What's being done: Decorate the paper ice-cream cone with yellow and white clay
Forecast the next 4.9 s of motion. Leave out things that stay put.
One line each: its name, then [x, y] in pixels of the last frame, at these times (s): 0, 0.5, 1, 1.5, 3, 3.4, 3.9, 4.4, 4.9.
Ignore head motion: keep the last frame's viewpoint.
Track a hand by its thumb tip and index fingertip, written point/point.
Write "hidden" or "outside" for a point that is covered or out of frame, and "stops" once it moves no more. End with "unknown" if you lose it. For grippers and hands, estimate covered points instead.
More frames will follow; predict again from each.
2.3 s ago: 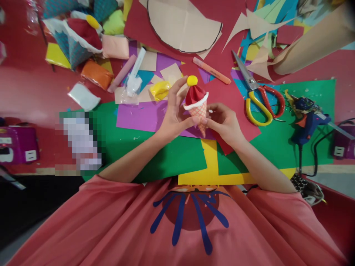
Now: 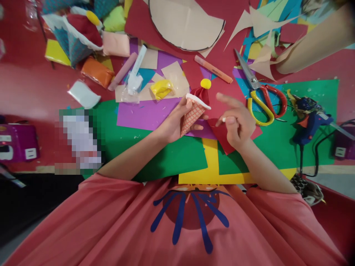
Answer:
small paper ice-cream cone with red swirl, white clay rim and yellow clay top: [196, 106] [194, 106] [197, 105] [197, 105] [203, 102] [202, 104] stops
left hand: [192, 97]/[200, 101] [196, 100]/[197, 102] [202, 115]/[195, 96] [203, 118]/[195, 98] [204, 111]/[197, 102] [206, 115]/[194, 108] [206, 117]/[193, 109] [205, 119]/[199, 95] [206, 119]/[197, 99]
right hand: [227, 116]/[218, 123] [216, 122]/[211, 127] [214, 122]/[209, 125] [212, 125]/[209, 127] [216, 117]/[210, 97] [216, 117]/[205, 103] [214, 119]/[200, 104] [220, 113]/[215, 108] [219, 113]/[216, 115]

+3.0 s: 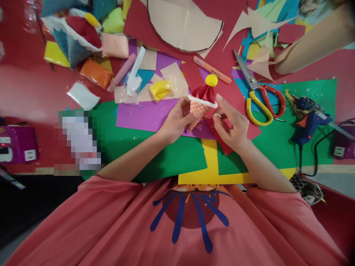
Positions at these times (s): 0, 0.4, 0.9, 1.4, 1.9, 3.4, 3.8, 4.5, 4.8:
small paper ice-cream cone with red swirl, white clay rim and yellow clay top: [202, 103] [202, 104] [203, 104] [201, 106] [201, 106] [205, 114] [206, 116] [206, 116] [204, 113]
left hand: [203, 112]/[197, 103] [205, 115]/[194, 108] [205, 117]/[193, 109] [205, 120]/[198, 96] [206, 119]/[196, 100] unknown
right hand: [215, 117]/[209, 98] [216, 117]/[204, 103] [214, 119]/[199, 105] [219, 114]/[215, 109] [218, 114]/[216, 115] [204, 119]/[208, 111] [207, 123]/[206, 119] [214, 125]/[208, 114] [211, 120]/[208, 108]

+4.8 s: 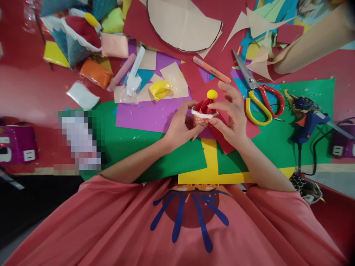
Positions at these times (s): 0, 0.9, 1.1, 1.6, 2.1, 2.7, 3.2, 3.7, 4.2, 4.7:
left hand: [210, 124]/[200, 108] [207, 123]/[196, 106] [206, 125]/[200, 105] [201, 118]/[197, 107] [204, 120]/[201, 122] [203, 118]/[197, 125] [202, 114]/[195, 121] [199, 110]/[192, 115] [201, 113]/[197, 116] [203, 114]/[193, 119]
right hand: [210, 120]/[207, 108] [209, 118]/[218, 89] [205, 116]/[211, 96] [205, 117]/[203, 100] [211, 107]/[199, 97] [203, 114]/[200, 105] [203, 117]/[200, 98] [202, 119]/[200, 100] [199, 121]/[204, 99] [197, 123]/[204, 99]

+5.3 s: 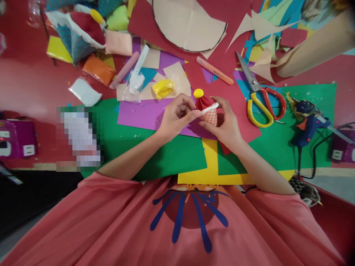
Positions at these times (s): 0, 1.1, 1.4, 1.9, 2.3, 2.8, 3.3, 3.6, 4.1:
small paper ice-cream cone with red swirl, white clay rim and yellow clay top: [207, 110] [207, 118] [207, 119] [207, 117] [207, 117] [208, 119] [207, 120] [206, 119] [204, 119]
left hand: [204, 111]/[193, 111] [206, 119]/[196, 123] [206, 120]/[201, 118] [205, 117]/[199, 120] [205, 120]/[200, 124] [205, 120]/[202, 119] [205, 120]/[201, 123] [205, 117]/[199, 124] [204, 116]/[197, 122]
right hand: [198, 123]/[207, 98] [206, 115]/[200, 110] [204, 117]/[200, 111] [210, 112]/[202, 107] [207, 115]/[204, 112] [205, 116]/[204, 114] [206, 116]/[204, 116] [211, 114]/[205, 115] [211, 115]/[205, 119]

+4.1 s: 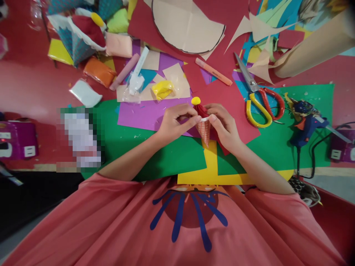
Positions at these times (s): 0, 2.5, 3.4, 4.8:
small paper ice-cream cone with red swirl, white clay rim and yellow clay top: [203, 120] [207, 116] [211, 117] [210, 111]
left hand: [203, 117]/[197, 123] [203, 126]/[199, 127] [202, 128]/[202, 126] [210, 118]/[201, 121]
right hand: [210, 115]/[204, 120] [204, 122]/[204, 106] [202, 136]/[210, 104] [211, 120]/[208, 101]

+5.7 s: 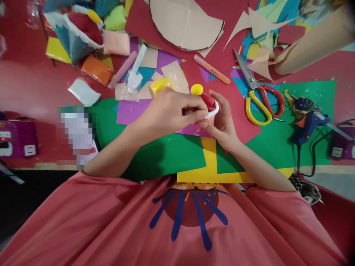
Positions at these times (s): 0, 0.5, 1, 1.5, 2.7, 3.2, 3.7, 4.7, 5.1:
small paper ice-cream cone with red swirl, white clay rim and yellow clay top: [209, 108] [208, 107] [208, 108] [211, 108] [204, 108] [204, 111] stops
left hand: [206, 111]/[202, 119] [202, 106]/[198, 113] [209, 110]/[199, 111] [212, 114]/[197, 120] [200, 112]/[197, 113] [200, 116]/[199, 117] [204, 118]/[198, 123] [204, 117]/[197, 123] [196, 118]/[190, 117]
right hand: [200, 125]/[207, 93] [199, 123]/[209, 95] [211, 113]/[212, 92] [212, 111]/[213, 98] [200, 118]/[210, 99] [212, 101]/[199, 115] [203, 114]/[202, 121] [198, 119]/[206, 123] [206, 111]/[206, 120]

